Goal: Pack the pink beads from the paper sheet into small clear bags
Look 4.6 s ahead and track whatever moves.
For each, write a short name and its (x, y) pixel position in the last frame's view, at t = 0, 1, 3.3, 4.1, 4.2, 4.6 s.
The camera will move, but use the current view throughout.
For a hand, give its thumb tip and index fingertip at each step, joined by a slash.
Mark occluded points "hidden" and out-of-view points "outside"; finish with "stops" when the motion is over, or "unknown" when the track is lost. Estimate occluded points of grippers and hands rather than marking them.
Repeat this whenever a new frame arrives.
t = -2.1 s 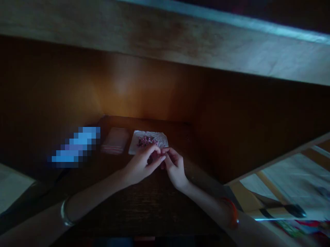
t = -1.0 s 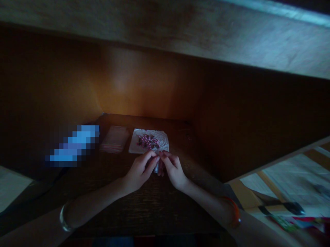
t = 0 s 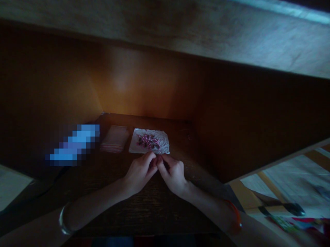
small clear zip bag: (157, 163) (161, 151) (167, 132) (162, 136) (162, 136) (168, 134)
left hand: (155, 164)/(154, 166) (154, 157)/(162, 148) unknown
right hand: (158, 159)/(158, 167) (157, 159)/(157, 166) (168, 135)/(160, 133) (173, 133)/(166, 133) (173, 133)/(166, 133) (174, 133)/(167, 137)

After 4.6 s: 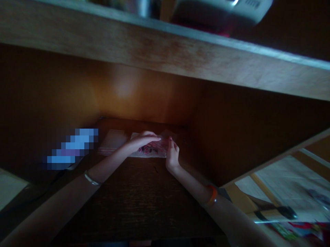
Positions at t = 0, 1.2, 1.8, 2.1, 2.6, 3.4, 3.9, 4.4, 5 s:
small clear zip bag: (165, 139) (159, 135) (159, 134) (160, 138) (161, 138) (162, 133) stops
left hand: (160, 139)/(160, 138) (154, 135)/(153, 136) (154, 138)/(156, 137) (156, 138)/(157, 138) (157, 138)/(158, 139) (157, 138)/(157, 139) (157, 139)/(156, 139) (158, 138)/(158, 140) (161, 139)/(158, 143)
right hand: (170, 137)/(164, 142) (166, 138)/(164, 141) (164, 139)/(161, 141) stops

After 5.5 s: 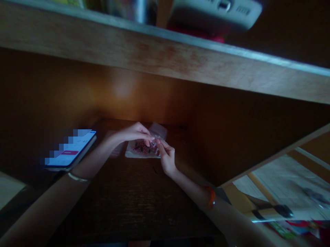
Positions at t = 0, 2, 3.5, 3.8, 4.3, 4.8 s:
small clear zip bag: (157, 132) hidden (113, 140) stops
small clear zip bag: hidden (180, 140) (154, 163) (158, 175) (155, 182) (152, 175)
right hand: (158, 141)/(153, 148) (176, 139)/(175, 140) (154, 156)/(154, 152) (154, 161)/(160, 171) (149, 164)/(151, 173) (150, 161)/(151, 165)

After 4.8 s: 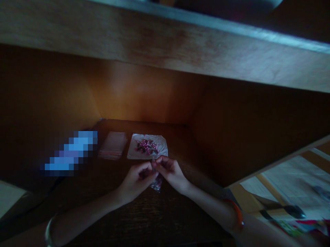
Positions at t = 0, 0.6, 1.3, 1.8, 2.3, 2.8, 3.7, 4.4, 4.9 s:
small clear zip bag: (156, 178) (157, 176) (155, 175) (157, 176) (155, 175) (156, 173) (160, 167) (156, 159) (164, 149)
left hand: (157, 173)/(150, 179) (156, 167)/(153, 177) (155, 166)/(158, 177) (154, 168)/(155, 177) (151, 171)/(150, 176) (152, 174)/(150, 178) (147, 169)/(157, 165) (149, 164)/(155, 155) (149, 161)/(154, 160)
right hand: (153, 164)/(154, 168) (155, 161)/(156, 168) (155, 161)/(156, 172) (155, 163)/(156, 172) (153, 169)/(156, 175) (155, 174)/(158, 177) (156, 174)/(160, 182) (152, 162)/(145, 172) (158, 153)/(155, 150)

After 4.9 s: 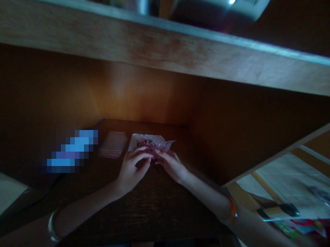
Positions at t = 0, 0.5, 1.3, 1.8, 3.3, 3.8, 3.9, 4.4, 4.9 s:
small clear zip bag: (162, 148) (160, 138) (156, 139) (151, 134) (163, 127) stops
left hand: (148, 158)/(153, 157) (168, 141)/(163, 126) (158, 132)/(160, 128) (155, 126)/(157, 124) (156, 134)/(156, 134) (155, 136)/(155, 136) (156, 137)/(156, 136) (158, 138)/(159, 138) (159, 140)/(159, 141)
right hand: (157, 151)/(154, 148) (151, 150)/(154, 137) (151, 149)/(158, 135) (159, 142)/(158, 141) (167, 138)/(165, 140) (168, 138)/(166, 139) (168, 138)/(166, 139) (164, 140)/(162, 141) (162, 141)/(160, 141)

